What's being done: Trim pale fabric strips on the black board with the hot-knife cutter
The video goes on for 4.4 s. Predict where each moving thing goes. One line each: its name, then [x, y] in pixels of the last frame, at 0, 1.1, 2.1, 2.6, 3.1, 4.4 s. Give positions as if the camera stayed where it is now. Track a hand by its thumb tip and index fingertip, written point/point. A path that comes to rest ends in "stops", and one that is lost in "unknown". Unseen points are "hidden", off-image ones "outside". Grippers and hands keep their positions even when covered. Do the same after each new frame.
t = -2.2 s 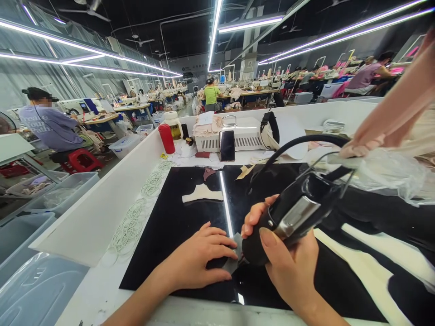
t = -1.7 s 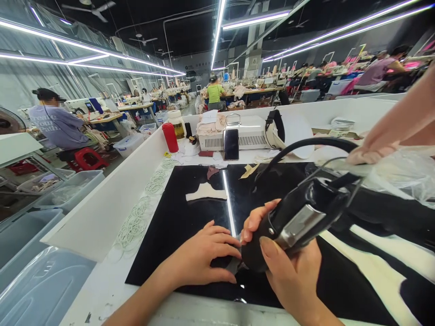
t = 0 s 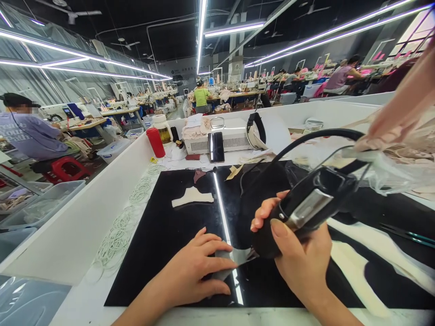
black hot-knife cutter: [304, 208] [316, 207] [344, 193] [363, 183] stops
translucent pale fabric piece: [232, 260] [238, 258] [234, 254] [231, 257] [219, 259] [194, 197]
left hand: [232, 299]/[239, 269] [228, 288]/[238, 265] [221, 255]/[223, 247] [220, 254]/[224, 246] [208, 249]/[212, 242] [189, 198]/[186, 199]
right hand: [269, 216]/[280, 202] [281, 206]/[295, 196] unknown

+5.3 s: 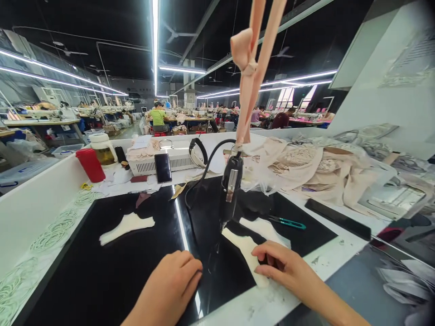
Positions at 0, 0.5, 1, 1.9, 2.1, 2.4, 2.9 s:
translucent pale fabric piece: [246, 251] [248, 251] [246, 224] [206, 281] [187, 286] [169, 294] [160, 293]
left hand: [196, 270]/[201, 276] [240, 287]/[245, 268] [252, 297]/[248, 263] [205, 260]/[202, 268] [183, 265]/[179, 273] [165, 274]/[162, 281] [152, 277]/[151, 280]
right hand: [257, 264]/[255, 262] [255, 254]/[258, 270] [262, 206]/[259, 212] [217, 264]/[211, 260] [208, 270]/[205, 265] [195, 282]/[193, 286] [187, 286]/[187, 295]

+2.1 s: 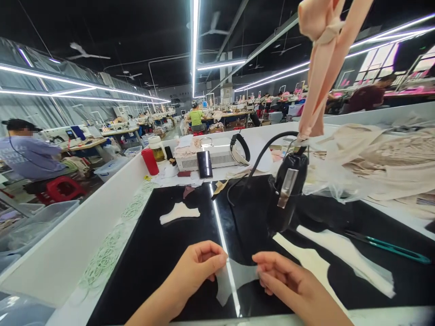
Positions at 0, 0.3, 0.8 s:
translucent pale fabric piece: [235, 277] [217, 278] [208, 275]
left hand: [231, 255]/[226, 262] [214, 259]/[210, 264] [201, 258]/[199, 261]
right hand: [257, 268]/[253, 263] [243, 277]/[241, 280] [235, 277]/[235, 286]

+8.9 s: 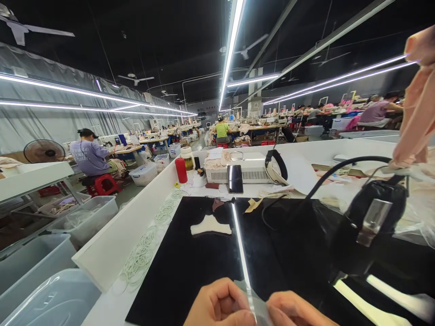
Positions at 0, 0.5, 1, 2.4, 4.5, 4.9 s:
black hot-knife cutter: [368, 225] [368, 225] [368, 225] [368, 225] [361, 234] [300, 233]
translucent pale fabric piece: hidden [256, 305] [250, 307] [246, 306] [269, 321] [270, 322]

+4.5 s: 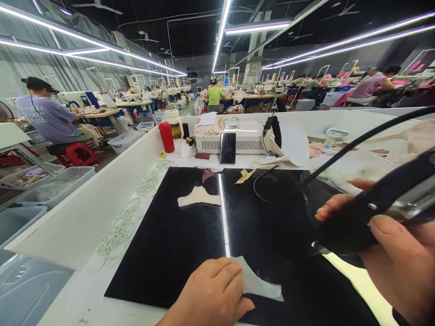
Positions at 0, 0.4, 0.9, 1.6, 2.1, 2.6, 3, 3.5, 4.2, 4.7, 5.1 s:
black hot-knife cutter: [381, 208] [320, 213] [300, 212] [298, 210] [292, 212] [283, 211] [286, 208] [401, 247] [372, 240] [372, 242] [373, 244]
translucent pale fabric piece: [253, 282] [254, 282] [253, 282] [253, 282] [252, 282] [251, 281] [252, 281] [255, 281] [263, 284] [271, 289] [272, 290]
left hand: [257, 303]/[241, 282] [256, 302]/[241, 282] [255, 299]/[241, 283] [253, 298]/[241, 281] [255, 298]/[242, 282] [254, 300]/[243, 279] [255, 301]/[244, 282] [251, 299]/[246, 279] [265, 298]/[263, 286] [274, 291]/[274, 290] [274, 292]/[273, 292]
right hand: [371, 211]/[355, 182] [286, 229]/[285, 199] [272, 222]/[276, 200] [271, 217]/[275, 200] [267, 220]/[268, 199] [261, 220]/[263, 199] [264, 217]/[265, 198] [366, 262]/[343, 224] [336, 247]/[326, 220] [335, 251]/[332, 223] [336, 255]/[328, 222]

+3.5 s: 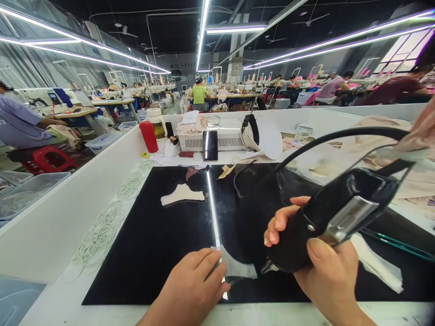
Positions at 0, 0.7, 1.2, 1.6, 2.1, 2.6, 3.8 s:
black hot-knife cutter: [330, 217] [312, 215] [312, 217] [312, 218] [312, 220] [315, 220] [317, 225]
translucent pale fabric piece: [233, 266] [241, 268] [247, 271] stops
left hand: [229, 282]/[226, 266] [242, 279]/[241, 269] [250, 272]/[250, 272] [250, 273]/[249, 273] [247, 276]/[249, 273] [254, 288]/[253, 277] [253, 287]/[253, 275]
right hand: [307, 233]/[295, 205] [288, 225]/[283, 203] [287, 227]/[288, 205] [287, 231]/[285, 205] [289, 235]/[284, 208] [289, 232]/[283, 207] [286, 236]/[281, 222]

